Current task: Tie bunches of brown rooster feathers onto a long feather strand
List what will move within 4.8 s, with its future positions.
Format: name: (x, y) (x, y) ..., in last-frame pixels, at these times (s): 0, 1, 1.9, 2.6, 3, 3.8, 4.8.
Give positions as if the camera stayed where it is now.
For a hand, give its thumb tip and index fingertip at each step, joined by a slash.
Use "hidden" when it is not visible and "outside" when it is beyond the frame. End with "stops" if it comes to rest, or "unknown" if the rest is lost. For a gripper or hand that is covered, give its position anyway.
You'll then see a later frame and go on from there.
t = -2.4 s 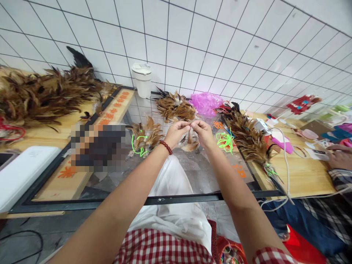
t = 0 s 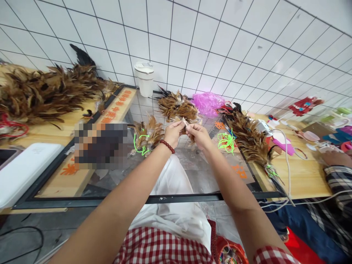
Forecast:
left hand: (188, 121)/(187, 123) (179, 115)/(177, 120) (186, 119)/(185, 123) (191, 121)/(188, 126) (190, 122)/(188, 128) (194, 124)/(191, 129) (184, 120)/(183, 123)
right hand: (186, 126)/(187, 131) (196, 143)/(194, 143) (187, 134)/(188, 131) (187, 126)/(189, 132) (190, 124)/(191, 126) (192, 123)/(193, 125) (197, 133)/(198, 135)

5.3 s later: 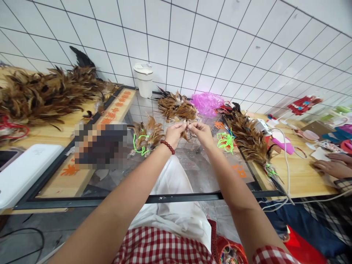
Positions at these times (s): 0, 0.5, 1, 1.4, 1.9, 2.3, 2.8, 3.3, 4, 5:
small bunch of brown rooster feathers: (185, 131) (186, 134) (177, 129) (178, 130) (178, 131) (181, 132) (184, 132) (181, 130) (188, 131) (184, 131)
left hand: (189, 123)/(187, 125) (189, 125)/(187, 126) (181, 120)/(180, 123) (182, 121)/(181, 124) (182, 121)/(181, 123) (186, 122)/(185, 125) (189, 122)/(188, 125) (183, 120)/(182, 123) (192, 126)/(191, 132) (189, 125)/(187, 132)
right hand: (188, 126)/(189, 128) (188, 129)/(185, 127) (192, 135)/(193, 137) (192, 130)/(192, 127) (189, 143)/(186, 144) (191, 125)/(193, 127) (189, 125)/(195, 126) (197, 131)/(195, 131) (194, 126)/(192, 119) (198, 133)/(193, 133)

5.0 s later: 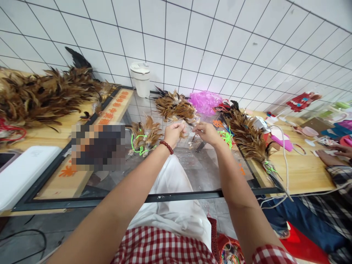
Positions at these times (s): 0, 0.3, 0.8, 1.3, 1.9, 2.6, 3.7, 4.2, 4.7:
small bunch of brown rooster feathers: (182, 130) (180, 129) (181, 129) (185, 129) (176, 126) (181, 128) (185, 130) stops
left hand: (186, 124)/(185, 131) (184, 123)/(183, 128) (184, 122)/(184, 127) (188, 122)/(187, 125) (179, 118)/(178, 121) (186, 121)/(184, 125) (188, 123)/(187, 128) (188, 125)/(187, 130) (192, 126)/(190, 133)
right hand: (196, 132)/(191, 132) (193, 141)/(189, 140) (189, 125)/(192, 128) (186, 124)/(194, 127) (184, 134)/(185, 128) (186, 128)/(182, 125) (183, 129)/(188, 121) (186, 125)/(188, 126) (190, 126)/(186, 125)

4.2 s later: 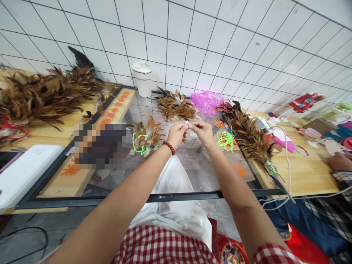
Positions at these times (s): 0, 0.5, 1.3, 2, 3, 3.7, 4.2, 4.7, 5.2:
small bunch of brown rooster feathers: (186, 132) (187, 132) (182, 133) (185, 134) (178, 129) (179, 130) (182, 128) (171, 122) (176, 124)
left hand: (189, 125)/(188, 130) (194, 126)/(191, 133) (188, 122)/(188, 128) (192, 124)/(188, 131) (184, 120)/(183, 125) (180, 118)/(180, 124) (184, 124)/(186, 129) (169, 116)/(173, 120) (175, 119)/(177, 123)
right hand: (188, 125)/(189, 126) (192, 126)/(188, 125) (191, 126)/(186, 119) (190, 125)/(187, 124) (197, 129)/(195, 122) (198, 133)/(196, 132) (192, 127)/(186, 128) (199, 129)/(195, 129) (193, 122)/(193, 122)

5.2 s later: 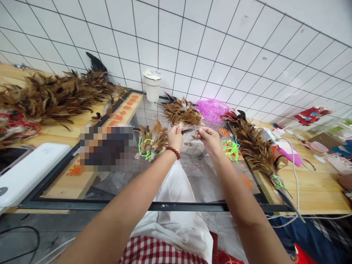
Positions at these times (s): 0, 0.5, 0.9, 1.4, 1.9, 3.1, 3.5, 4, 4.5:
small bunch of brown rooster feathers: (182, 131) (190, 140) (191, 140) (181, 134) (189, 135) (185, 134) (189, 134) stops
left hand: (181, 125)/(183, 129) (196, 130)/(194, 136) (198, 132)/(195, 137) (185, 122)/(186, 128) (192, 132)/(192, 137) (188, 126)/(189, 130) (192, 131)/(192, 135) stops
right hand: (199, 129)/(199, 129) (196, 136)/(195, 137) (197, 132)/(197, 132) (199, 142)/(197, 140) (196, 136)/(191, 134) (202, 138)/(199, 136) (194, 136)/(192, 137) (198, 132)/(195, 129) (198, 133)/(193, 128)

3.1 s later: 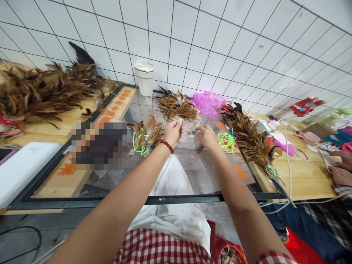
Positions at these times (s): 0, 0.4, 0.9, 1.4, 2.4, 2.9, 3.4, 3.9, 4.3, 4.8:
small bunch of brown rooster feathers: (180, 128) (185, 128) (187, 131) (187, 130) (182, 133) (185, 131) (189, 131) (190, 134) (180, 130) (181, 131)
left hand: (183, 120)/(184, 125) (188, 125)/(188, 129) (190, 127)/(190, 131) (189, 125)/(189, 130) (183, 122)/(183, 125) (189, 124)/(189, 130) (192, 127)/(191, 133) (195, 130)/(193, 135) (182, 121)/(183, 126) (182, 120)/(182, 126)
right hand: (198, 132)/(196, 130) (190, 131)/(188, 131) (194, 126)/(191, 123) (194, 127)/(189, 122) (190, 126)/(189, 123) (192, 125)/(193, 128) (191, 129)/(190, 123) (191, 128)/(192, 131) (201, 124)/(198, 121) (196, 122)/(194, 117)

